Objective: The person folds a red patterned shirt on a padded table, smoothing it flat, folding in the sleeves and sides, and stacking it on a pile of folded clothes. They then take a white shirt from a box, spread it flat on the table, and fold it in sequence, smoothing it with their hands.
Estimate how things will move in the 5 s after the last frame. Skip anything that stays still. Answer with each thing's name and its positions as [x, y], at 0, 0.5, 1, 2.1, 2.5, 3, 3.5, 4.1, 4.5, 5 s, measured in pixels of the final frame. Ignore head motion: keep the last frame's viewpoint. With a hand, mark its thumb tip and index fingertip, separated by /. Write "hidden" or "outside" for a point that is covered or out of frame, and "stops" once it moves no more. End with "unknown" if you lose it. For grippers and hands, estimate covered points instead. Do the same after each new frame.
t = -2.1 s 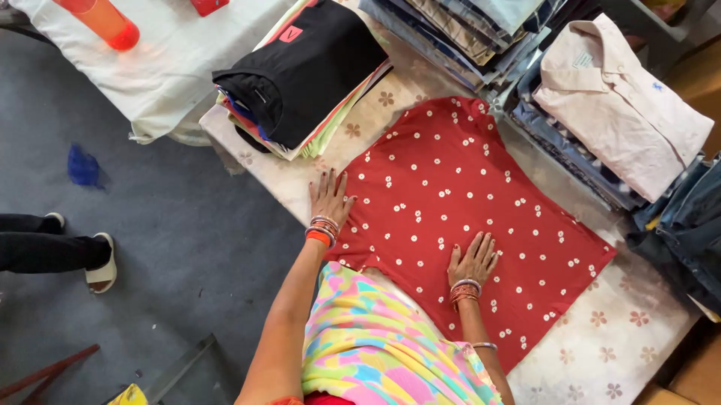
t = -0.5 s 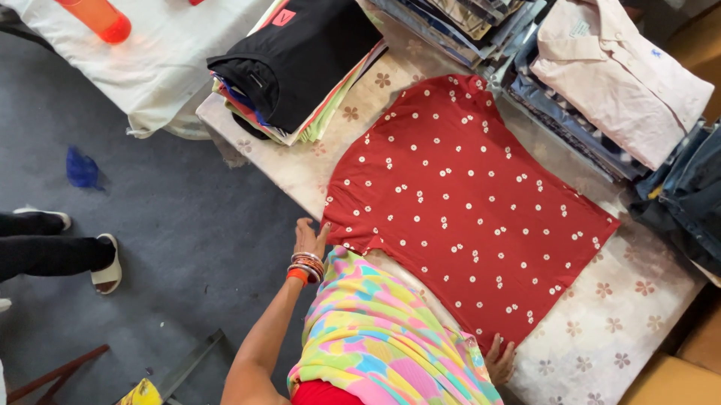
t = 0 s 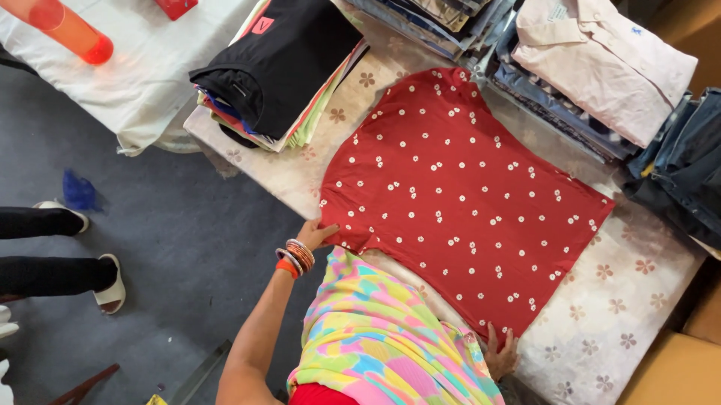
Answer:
red shirt with white flower pattern: [456, 202] [468, 200] [469, 186] [466, 177] [463, 177] [463, 174] [462, 177] [447, 208] stops
left hand: [336, 224]/[335, 225] [354, 194]/[346, 185] [358, 162]/[362, 161] [341, 146]/[337, 138] [338, 136]/[335, 134] [337, 138]/[334, 129] [327, 145]/[324, 133] [318, 175]/[314, 159] [403, 216]/[411, 189] [350, 174]/[341, 146]
right hand: [471, 336]/[492, 323] [464, 321]/[487, 311] [518, 326]/[522, 311] [547, 271]/[561, 272] [544, 282]/[553, 280] [540, 280]/[554, 278] [548, 293]/[564, 290] [523, 323]/[543, 319] [449, 242]/[469, 222] [508, 275]/[536, 264]

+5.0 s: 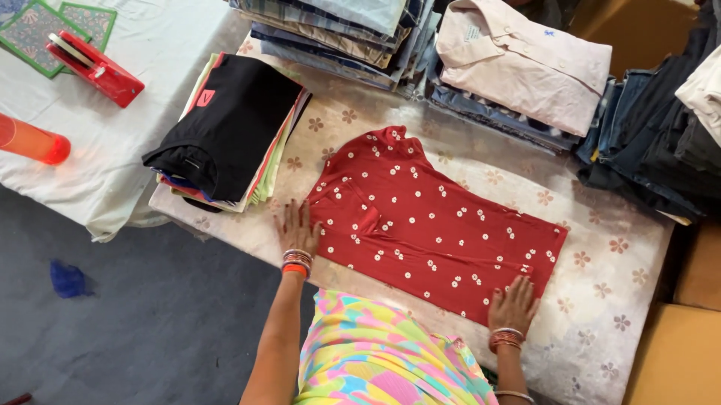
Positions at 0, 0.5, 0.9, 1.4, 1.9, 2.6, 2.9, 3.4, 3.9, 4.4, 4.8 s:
left hand: [323, 224]/[309, 200] [323, 219]/[310, 195] [371, 246]/[361, 214] [310, 230]/[294, 208] [304, 214]/[326, 231] [295, 207]/[322, 228] [322, 220]/[322, 229] [355, 240]/[350, 214] [367, 254]/[364, 223] stops
right hand: [493, 288]/[517, 271] [499, 287]/[525, 274] [444, 277]/[465, 258] [501, 292]/[531, 284] [396, 227]/[398, 216] [351, 257]/[341, 251] [359, 266]/[347, 258] [379, 281]/[378, 256] [506, 284]/[529, 268] [516, 287]/[535, 283] [514, 290]/[529, 298]

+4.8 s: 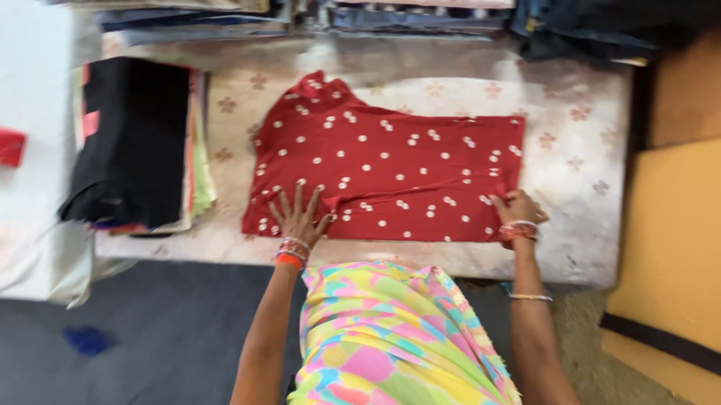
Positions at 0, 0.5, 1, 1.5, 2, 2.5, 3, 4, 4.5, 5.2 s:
red shirt with white flower pattern: [381, 172] [385, 171] [370, 176] [370, 185] [367, 180] [369, 180] [383, 176] [376, 178] [384, 177] [384, 177]
left hand: [332, 215]/[317, 187] [330, 225]/[318, 197] [332, 221]/[323, 198] [329, 210]/[326, 201] [333, 207]/[329, 202] [337, 208]/[329, 191] [242, 238]/[233, 232] [245, 236]/[237, 232] [295, 224]/[285, 207] [347, 230]/[347, 208]
right hand: [490, 199]/[507, 200] [501, 208]/[513, 207] [488, 231]/[501, 222] [491, 244]/[501, 249] [482, 198]/[490, 184] [494, 200]/[508, 188] [493, 239]/[505, 236] [493, 247]/[510, 241] [469, 230]/[489, 214] [480, 193]/[498, 174]

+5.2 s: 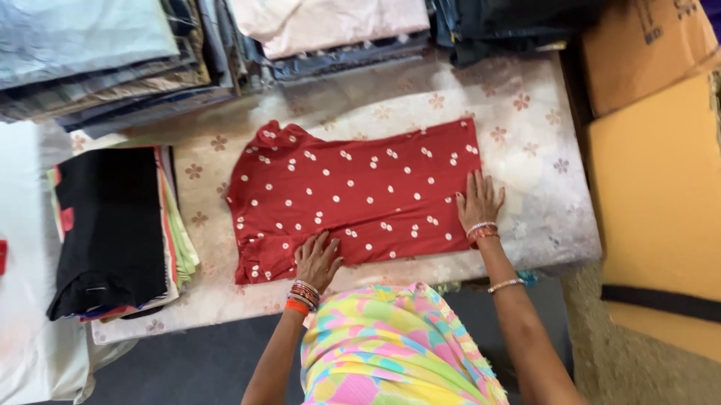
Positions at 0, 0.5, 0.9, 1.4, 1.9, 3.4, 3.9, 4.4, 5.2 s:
red shirt with white flower pattern: [354, 202] [354, 202] [358, 190] [361, 200] [355, 219] [359, 228] [359, 233] [365, 233] [368, 227]
left hand: [339, 255]/[334, 234] [274, 156]/[278, 121] [274, 142]/[283, 127] [279, 177]/[274, 158] [273, 244]/[278, 230] [238, 201]/[232, 188] [240, 207]/[240, 194] [244, 201]/[238, 193] [270, 204]/[271, 198]
right hand: [459, 192]/[471, 171] [466, 148]/[442, 116] [449, 150]/[449, 131] [453, 151]/[452, 141] [470, 206]/[462, 206] [456, 209]/[461, 189] [476, 188]/[493, 178] [490, 180]/[498, 176] [314, 231]/[304, 225]

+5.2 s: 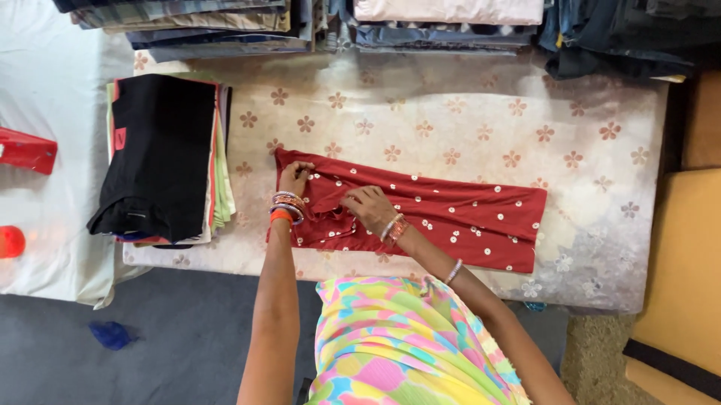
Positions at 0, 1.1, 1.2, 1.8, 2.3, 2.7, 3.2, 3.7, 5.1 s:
left hand: [308, 170]/[311, 165] [308, 170]/[312, 165] [308, 171]/[312, 165] [307, 169]/[311, 164] [330, 227]/[314, 215] [299, 233]/[298, 226] [298, 234]/[303, 220] [298, 226]/[301, 222] [333, 197]/[316, 168]
right hand: [352, 208]/[344, 200] [349, 232]/[344, 227] [349, 233]/[343, 227] [355, 222]/[347, 212] [353, 207]/[356, 203] [359, 214]/[357, 205] [359, 209]/[353, 205] [359, 211]/[356, 203] [383, 214]/[386, 190]

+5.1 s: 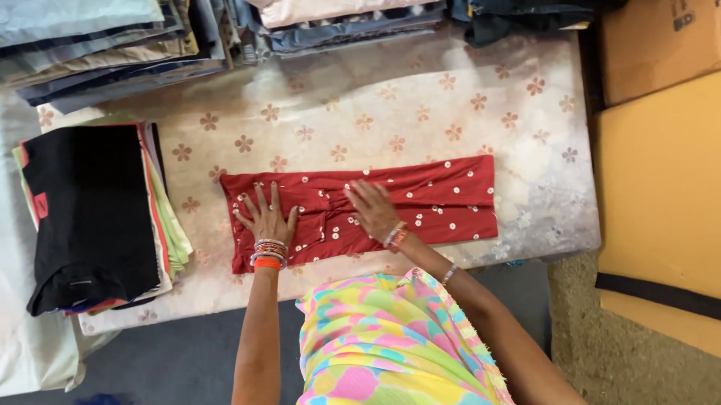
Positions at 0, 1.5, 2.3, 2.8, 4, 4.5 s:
left hand: [298, 208]/[273, 182] [373, 227]/[376, 208] [375, 197]/[370, 168] [375, 192]/[368, 165] [410, 219]/[402, 183] [354, 212]/[331, 183]
right hand: [351, 213]/[348, 189] [380, 208]/[373, 183] [448, 210]/[462, 182] [468, 206]/[467, 204] [478, 163]/[506, 139] [482, 184]/[511, 176]

